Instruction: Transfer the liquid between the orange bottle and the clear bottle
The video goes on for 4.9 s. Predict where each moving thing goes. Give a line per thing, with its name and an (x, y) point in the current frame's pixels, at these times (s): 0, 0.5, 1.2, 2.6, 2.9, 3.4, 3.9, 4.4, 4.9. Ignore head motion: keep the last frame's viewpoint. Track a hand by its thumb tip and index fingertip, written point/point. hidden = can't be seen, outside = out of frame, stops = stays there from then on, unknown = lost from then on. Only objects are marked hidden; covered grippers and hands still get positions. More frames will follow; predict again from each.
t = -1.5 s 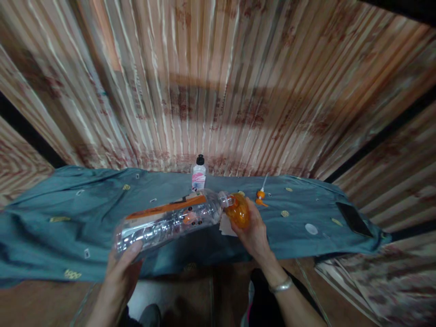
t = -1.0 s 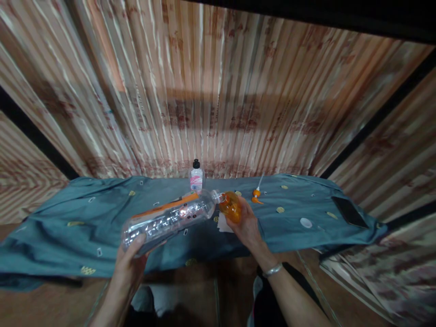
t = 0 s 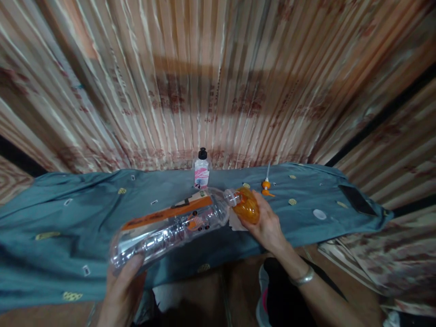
left hand: (143, 247)/(133, 224) (140, 247)/(131, 228) (139, 249)/(131, 226) (136, 250)/(126, 226) (136, 250)/(123, 227) (135, 250)/(122, 227) (136, 248)/(125, 226) stops

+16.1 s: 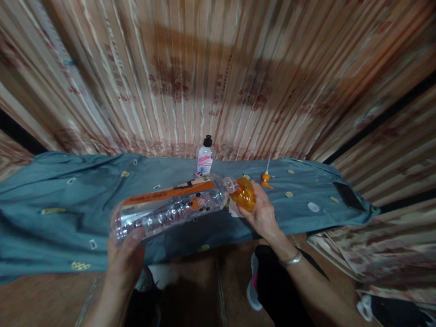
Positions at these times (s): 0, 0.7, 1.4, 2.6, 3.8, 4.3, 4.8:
left hand: (144, 224)/(129, 201) (145, 223)/(130, 203) (145, 222)/(130, 202) (145, 223)/(138, 203) (145, 220)/(141, 198) (148, 218)/(140, 195) (147, 218)/(147, 202)

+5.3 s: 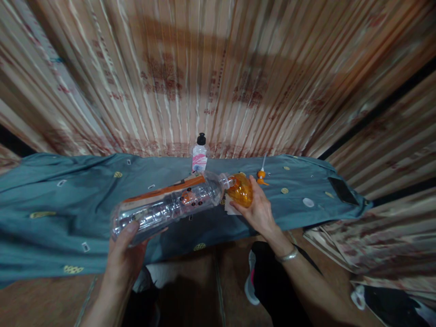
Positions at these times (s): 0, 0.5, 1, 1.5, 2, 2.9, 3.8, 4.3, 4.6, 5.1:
left hand: (139, 217)/(141, 202) (135, 220)/(131, 200) (132, 221)/(125, 197) (128, 223)/(125, 201) (129, 222)/(121, 196) (132, 219)/(124, 194) (133, 219)/(125, 193) (132, 219)/(125, 194) (128, 221)/(125, 201) (126, 222)/(125, 203)

